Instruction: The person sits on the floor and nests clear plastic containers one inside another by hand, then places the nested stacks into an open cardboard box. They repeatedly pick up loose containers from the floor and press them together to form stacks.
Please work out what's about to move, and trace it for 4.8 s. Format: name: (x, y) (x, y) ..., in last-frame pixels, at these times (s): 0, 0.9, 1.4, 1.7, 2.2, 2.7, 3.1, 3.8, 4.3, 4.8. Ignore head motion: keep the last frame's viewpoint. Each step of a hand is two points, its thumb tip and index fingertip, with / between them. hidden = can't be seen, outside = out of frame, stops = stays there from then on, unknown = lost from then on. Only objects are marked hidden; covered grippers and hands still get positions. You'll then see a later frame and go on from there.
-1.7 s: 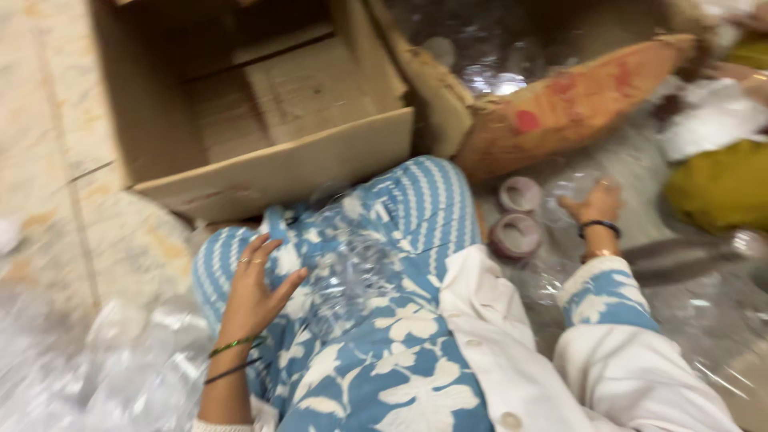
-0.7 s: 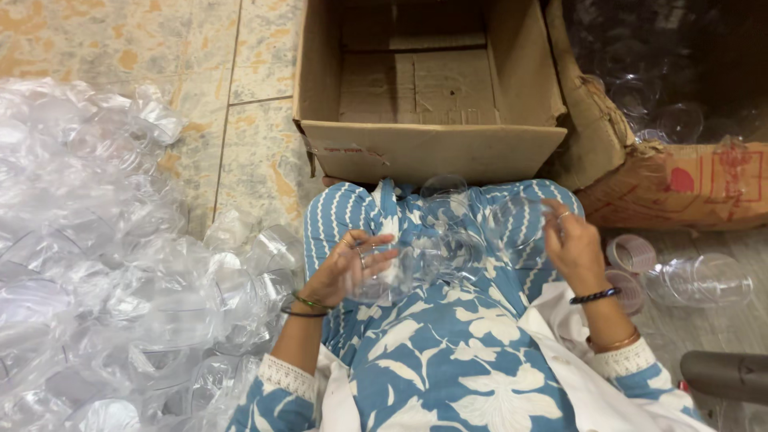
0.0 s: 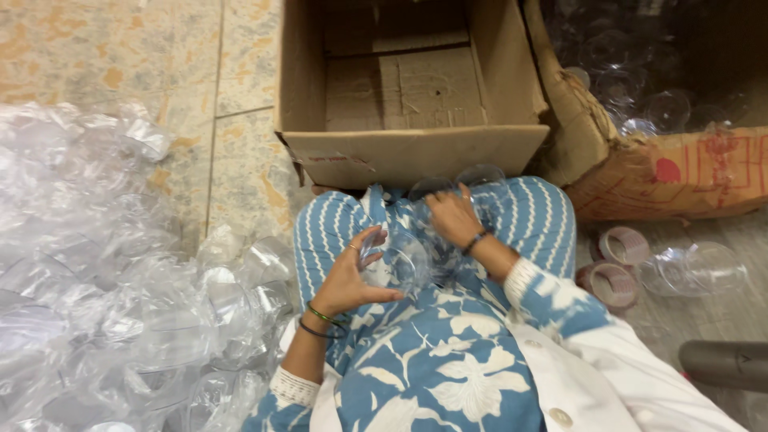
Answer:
clear plastic container: (394, 264) (431, 278) (433, 285) (432, 282) (432, 283) (426, 270) (434, 257) (662, 229) (747, 260) (747, 260)
left hand: (396, 296)/(377, 228) (436, 315)/(414, 244) (439, 325)/(422, 253) (439, 322)/(419, 253) (438, 322)/(418, 254) (428, 278)/(415, 234) (405, 231)/(411, 215) (419, 231)/(420, 215) (391, 233)/(384, 227) (380, 253)/(368, 235)
right hand: (430, 219)/(428, 200) (436, 305)/(431, 241) (436, 305)/(428, 250) (433, 306)/(429, 247) (437, 311)/(423, 249) (428, 292)/(428, 233) (437, 284)/(451, 227) (613, 247)/(666, 239) (566, 242)/(599, 223) (476, 239)/(475, 234)

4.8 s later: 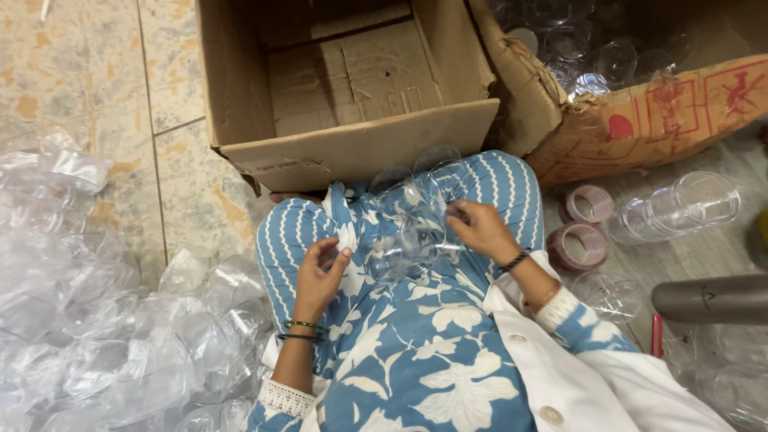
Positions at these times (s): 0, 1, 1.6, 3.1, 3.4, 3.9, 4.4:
clear plastic container: (394, 256) (365, 250) (389, 240) (395, 258) (402, 275) (411, 279) (408, 263)
left hand: (352, 253)/(338, 236) (308, 232)/(342, 211) (340, 225)/(362, 201) (412, 299)/(372, 215) (413, 309)/(388, 225) (424, 310)/(401, 229) (392, 254)/(379, 215)
right hand: (447, 221)/(446, 216) (433, 215)/(438, 205) (411, 284)/(408, 209) (421, 301)/(413, 232) (421, 310)/(402, 240) (419, 314)/(409, 239) (417, 294)/(415, 235)

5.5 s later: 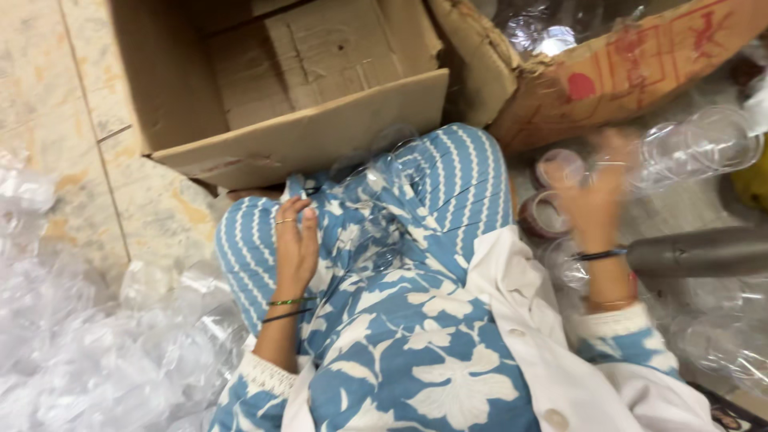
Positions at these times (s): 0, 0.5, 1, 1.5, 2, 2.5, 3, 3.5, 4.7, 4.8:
empty brown cardboard box: (282, 84) (282, 84) (282, 84) (282, 84) (282, 84) (282, 84) (282, 84) (282, 84) (274, 43) (275, 46)
clear plastic container: (384, 214) (377, 209) (288, 226) (332, 227) (341, 233) (346, 244) (414, 196) (746, 111) hidden hidden
left hand: (311, 211)/(308, 201) (298, 246)/(305, 233) (253, 235)/(273, 194) (267, 224)/(308, 197) (287, 226)/(310, 192) (304, 236)/(317, 203) (386, 279)/(359, 202) (373, 249)/(358, 218) (304, 169)/(295, 156) (307, 182)/(303, 174)
right hand: (547, 179)/(589, 149) (393, 205)/(391, 197) (373, 225)/(362, 206) (371, 217)/(375, 190) (372, 265)/(364, 200) (368, 286)/(350, 199) (434, 225)/(444, 169) (694, 125)/outside (400, 140)/(388, 116) (410, 154)/(401, 138)

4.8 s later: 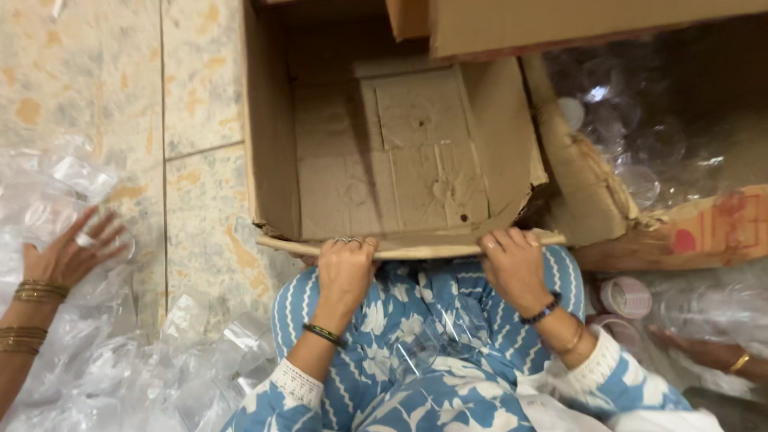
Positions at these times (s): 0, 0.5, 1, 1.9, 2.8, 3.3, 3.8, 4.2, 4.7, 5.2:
empty brown cardboard box: (390, 138) (388, 126) (369, 71) outside (397, 118) stops
clear plastic container: hidden hidden hidden hidden hidden hidden hidden (365, 250) (362, 221) (365, 207)
left hand: (373, 257)/(371, 248) (376, 250)/(366, 236) (351, 137)/(336, 107) (372, 50)/(357, 6) (396, 224)/(387, 229) unknown
right hand: (484, 254)/(480, 238) (478, 240)/(479, 221) (427, 120)/(436, 86) (432, 26)/outside (605, 88)/(626, 91) (604, 66)/(609, 69) (535, 60)/(548, 47) (515, 124)/(528, 99) (535, 140)/(539, 131) (545, 161)/(550, 160)

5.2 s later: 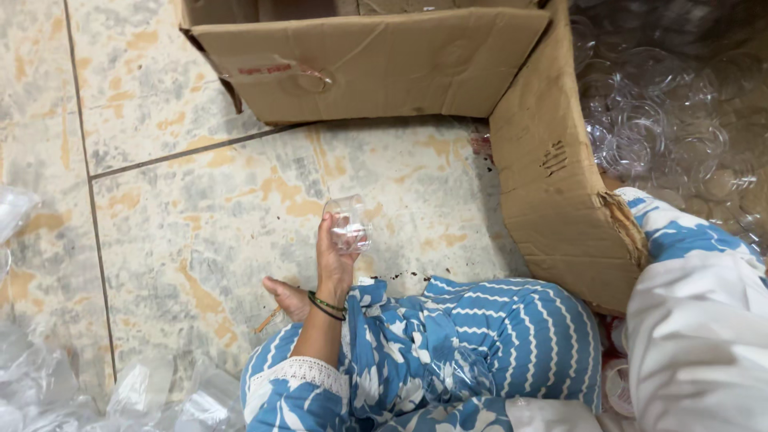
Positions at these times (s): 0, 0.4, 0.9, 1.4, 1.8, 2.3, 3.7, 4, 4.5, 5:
clear plastic container: (347, 224) (344, 223) (331, 254) (291, 411) outside outside outside outside outside outside
clear round plastic lid: hidden hidden (695, 243) (481, 414) outside outside outside outside outside outside
left hand: (325, 219)/(340, 215) (327, 215)/(336, 213) (296, 221)/(319, 201) (220, 374)/(275, 326) (291, 386)/(336, 350) outside/(410, 380) outside/(418, 390) (371, 393)/(431, 375) outside/(417, 389) outside
right hand: (550, 164)/(556, 160) (548, 127)/(552, 124) (736, 255)/(737, 220) (488, 369)/(466, 345) outside/(466, 361) outside outside/(475, 427) outside/(466, 417) outside/(474, 405) outside

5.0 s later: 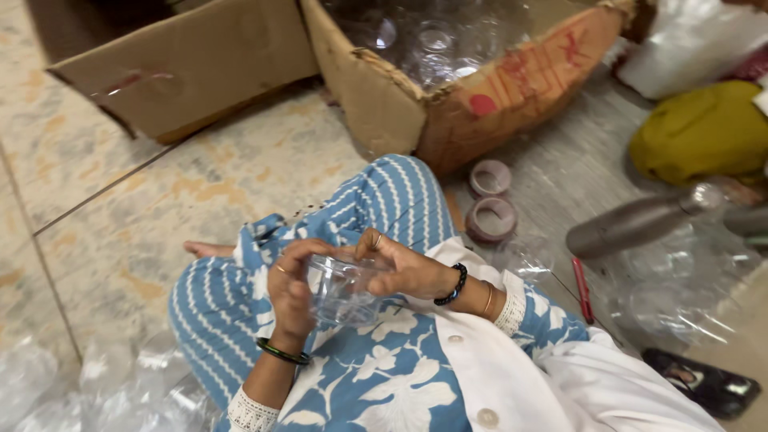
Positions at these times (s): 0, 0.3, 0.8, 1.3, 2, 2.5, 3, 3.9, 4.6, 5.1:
clear plastic container: (343, 288) (505, 155) (551, 175) stops
clear round plastic lid: (364, 288) (507, 149) (554, 172) stops
clear plastic container: hidden (354, 272) (355, 279) (335, 278) (410, 226) (341, 255) (328, 264) (350, 261) (407, 233) (392, 246)
left hand: (295, 281)/(324, 248) (340, 232)/(327, 212) (346, 278)/(325, 266) (322, 271)/(316, 274) (355, 269)/(349, 256) (343, 270)/(293, 234) (300, 284)/(293, 230) (360, 286)/(317, 233) (414, 255)/(383, 199) (360, 224)/(375, 214)
right hand: (378, 289)/(359, 255) (486, 179)/(515, 161) (497, 169)/(519, 156) (338, 309)/(330, 252) (396, 245)/(409, 201) (362, 247)/(347, 226) (350, 297)/(348, 230) (373, 266)/(364, 232) (414, 264)/(422, 215) (403, 285)/(406, 224)

